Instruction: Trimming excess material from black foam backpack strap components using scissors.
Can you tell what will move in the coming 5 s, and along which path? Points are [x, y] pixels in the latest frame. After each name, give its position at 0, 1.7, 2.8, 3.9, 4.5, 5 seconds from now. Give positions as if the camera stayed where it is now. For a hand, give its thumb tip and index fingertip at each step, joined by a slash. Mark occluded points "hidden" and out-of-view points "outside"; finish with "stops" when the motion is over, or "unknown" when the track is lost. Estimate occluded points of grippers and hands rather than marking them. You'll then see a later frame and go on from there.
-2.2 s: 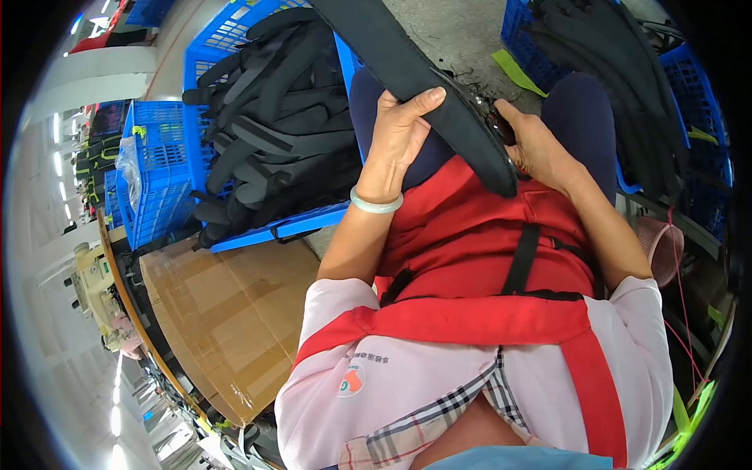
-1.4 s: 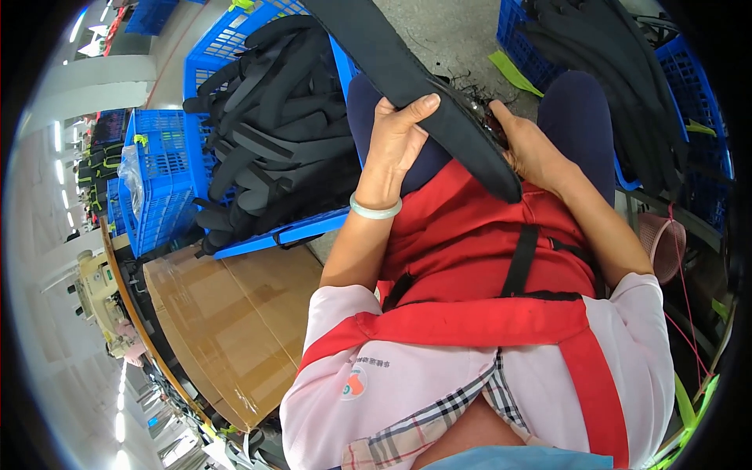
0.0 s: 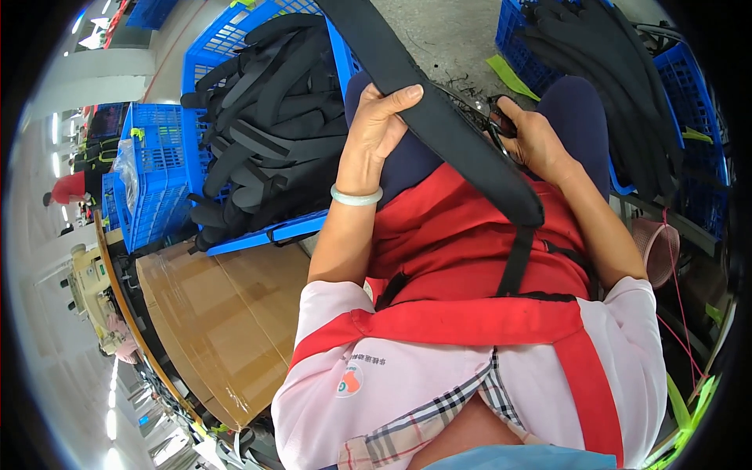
black-handled scissors: [484, 119] [474, 118] [473, 116] [462, 111] [511, 60] [665, 95]
black foam backpack strap: [402, 80] [390, 86] [397, 87] [396, 80] [456, 56] [624, 48]
left hand: [418, 91]/[413, 74] [424, 104]/[413, 88] [402, 91]/[399, 78] [417, 95]/[410, 83] [476, 89]/[475, 72] [489, 69]/[492, 58]
right hand: [488, 136]/[503, 122] [481, 140]/[487, 118] [479, 141]/[483, 117] [465, 137]/[469, 116] [493, 76]/[505, 76] [656, 73]/[654, 73]

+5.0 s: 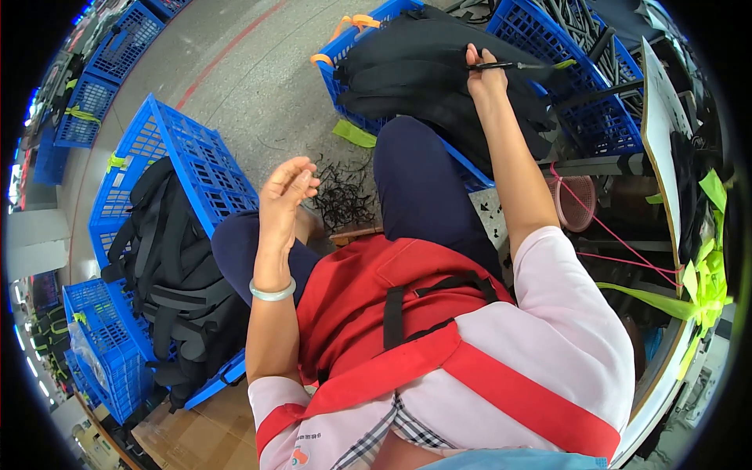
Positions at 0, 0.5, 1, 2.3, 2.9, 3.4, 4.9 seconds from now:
black-handled scissors: [503, 66] [446, 48] [428, 75] [268, 213] [305, 195] [306, 199] [290, 214]
black foam backpack strap: [444, 49] [429, 55] hidden hidden hidden hidden hidden
black foam backpack strap: hidden hidden hidden [209, 251] [229, 217] [211, 213] [220, 218]
left hand: [312, 173]/[313, 158] [332, 193]/[333, 179] [197, 275]/[196, 270] [165, 241]/[191, 194] [260, 229]/[254, 220] [221, 209]/[211, 204] [227, 214]/[219, 206]
right hand: [485, 50]/[483, 53] [441, 64]/[448, 59] [415, 90]/[419, 86] [272, 278]/[285, 262] [304, 237]/[314, 219] [326, 238]/[325, 214] [298, 249]/[308, 211]

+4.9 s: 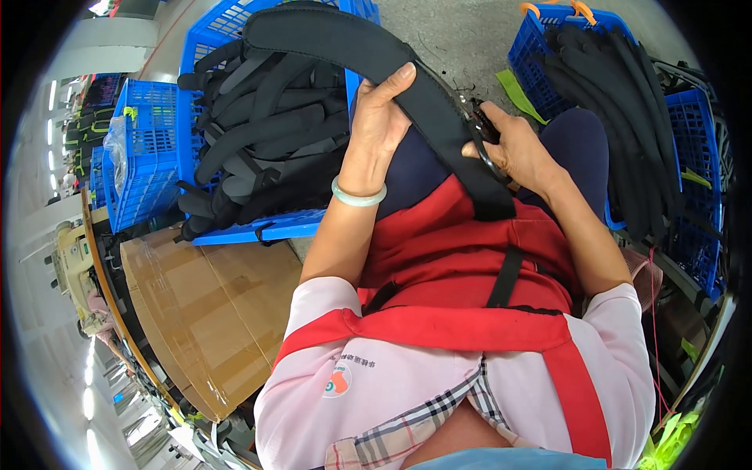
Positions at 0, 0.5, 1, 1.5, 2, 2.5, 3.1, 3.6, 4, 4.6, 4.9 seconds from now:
black-handled scissors: [468, 115] [471, 115] [466, 101] [462, 99] [467, 94] [464, 92] [469, 95] [465, 94] [478, 85] [545, 75] [543, 106]
black foam backpack strap: [397, 68] [398, 69] [392, 61] [397, 66] [402, 63] [398, 60] [399, 60] [399, 60] [400, 51] [503, 138] [476, 145]
left hand: [409, 70]/[403, 58] [413, 68]/[407, 58] [413, 68]/[406, 59] [416, 73]/[410, 61] [429, 76]/[423, 64] [414, 67]/[404, 53] [416, 67]/[410, 53] [417, 68]/[411, 56] [423, 59]/[417, 47] [513, 121]/[505, 113] [479, 99]/[484, 92]
right hand: [459, 152]/[480, 125] [461, 151]/[481, 125] [456, 138]/[479, 120] [449, 134]/[472, 122] [455, 129]/[475, 114] [454, 133]/[474, 112] [459, 128]/[473, 111] [458, 129]/[473, 118] [462, 107]/[476, 110] [517, 90]/[524, 100] [532, 148]/[558, 116]

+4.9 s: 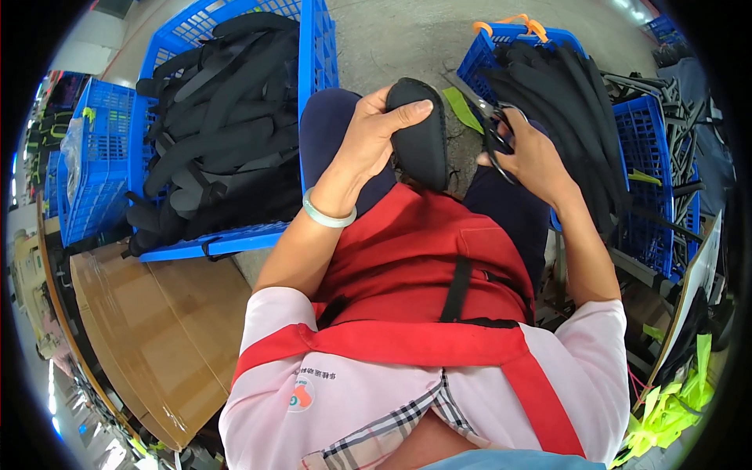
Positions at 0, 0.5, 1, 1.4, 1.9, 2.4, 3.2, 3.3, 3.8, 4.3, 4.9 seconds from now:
black-handled scissors: [488, 114] [500, 126] [505, 137] [512, 137] [514, 136] [508, 131] [496, 127] [497, 126] [491, 118] [482, 129] [488, 123]
black foam backpack strap: [422, 150] [428, 166] [433, 177] [435, 182] [435, 186] [437, 190] [431, 167] [432, 167] [430, 161] stops
left hand: [426, 106]/[431, 100] [446, 130]/[453, 111] [457, 146]/[463, 131] [464, 157]/[472, 143] [467, 164]/[476, 150] [472, 175]/[480, 159] [444, 125]/[449, 115] [445, 127]/[451, 117] [447, 121]/[452, 112] [430, 111]/[430, 104] [436, 117]/[437, 109]
right hand: [476, 153]/[502, 123] [498, 185]/[515, 131] [511, 190]/[529, 145] [518, 187]/[537, 143] [526, 177]/[541, 133] [529, 161]/[533, 111] [501, 167]/[519, 130] [501, 166]/[519, 130] [487, 158]/[510, 143] [473, 170]/[500, 137] [483, 159]/[513, 134]

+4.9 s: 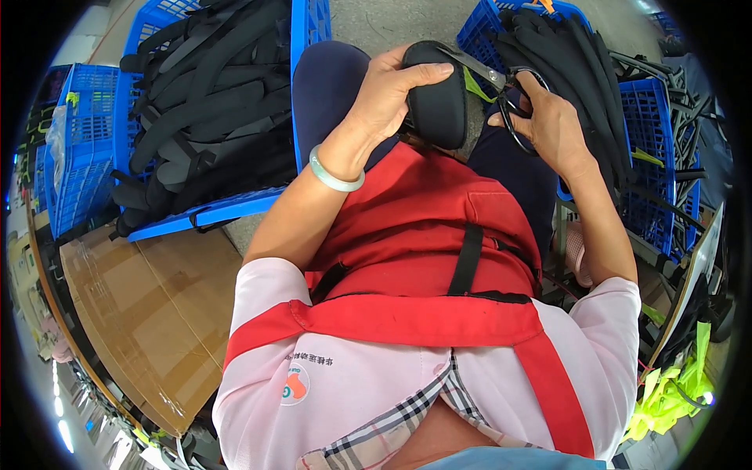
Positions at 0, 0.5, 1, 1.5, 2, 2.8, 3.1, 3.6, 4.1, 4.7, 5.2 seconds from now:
black-handled scissors: [498, 81] [500, 84] [503, 87] [503, 90] [504, 55] [492, 86] [462, 76] [480, 109] [469, 102] [462, 96] [457, 92]
black foam backpack strap: [437, 113] [438, 113] [442, 118] [440, 121] [477, 105] [379, 15] [369, 9] [357, 8] [371, 12] [366, 11] [356, 7]
left hand: [444, 69]/[445, 61] [448, 77]/[452, 65] [456, 84]/[460, 73] [456, 87]/[461, 71] [447, 57]/[450, 50] [391, 39]/[396, 21] [428, 64]/[429, 51] [412, 62]/[406, 44] [423, 71]/[421, 54] [407, 51]/[401, 41] [414, 58]/[406, 46]
right hand: [493, 117]/[523, 94] [496, 123]/[518, 94] [502, 125]/[526, 104] [501, 127]/[525, 100] [493, 69]/[508, 61] [448, 109]/[457, 103] [428, 96]/[434, 90] [477, 166]/[489, 124] [461, 156]/[480, 124] [455, 137]/[478, 121] [442, 145]/[471, 113]

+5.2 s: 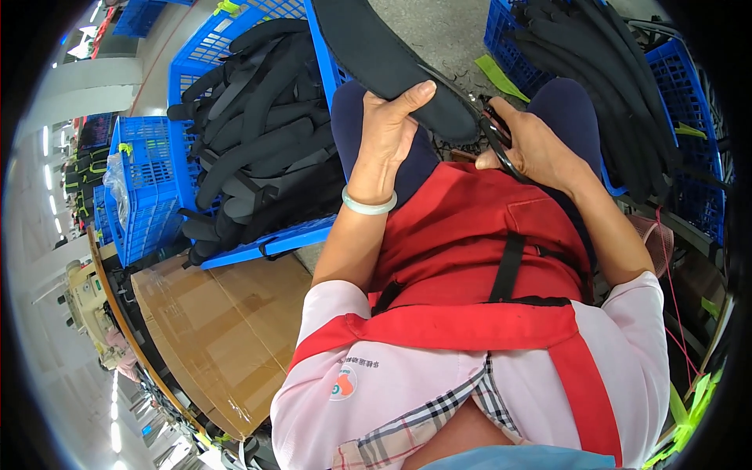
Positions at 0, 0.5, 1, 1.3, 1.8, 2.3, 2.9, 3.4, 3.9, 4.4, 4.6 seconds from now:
black foam backpack strap: [364, 49] [380, 54] [373, 51] [378, 51] [373, 50] [371, 52] [367, 52] [379, 59] stops
left hand: [430, 87]/[420, 76] [418, 79]/[416, 70] [417, 80]/[413, 71] [417, 78]/[410, 69] [415, 83]/[405, 72] [415, 84]/[405, 72] [420, 88]/[410, 73] [406, 82]/[406, 67] [424, 85]/[416, 74] stops
right hand: [475, 165]/[499, 127] [482, 144]/[502, 128] [476, 137]/[493, 121] [477, 135]/[492, 118] [476, 137]/[487, 112] [484, 146]/[489, 112] [483, 141]/[488, 108] [482, 133]/[492, 116] [473, 132]/[482, 111] [483, 152]/[486, 112] [474, 143]/[483, 112]

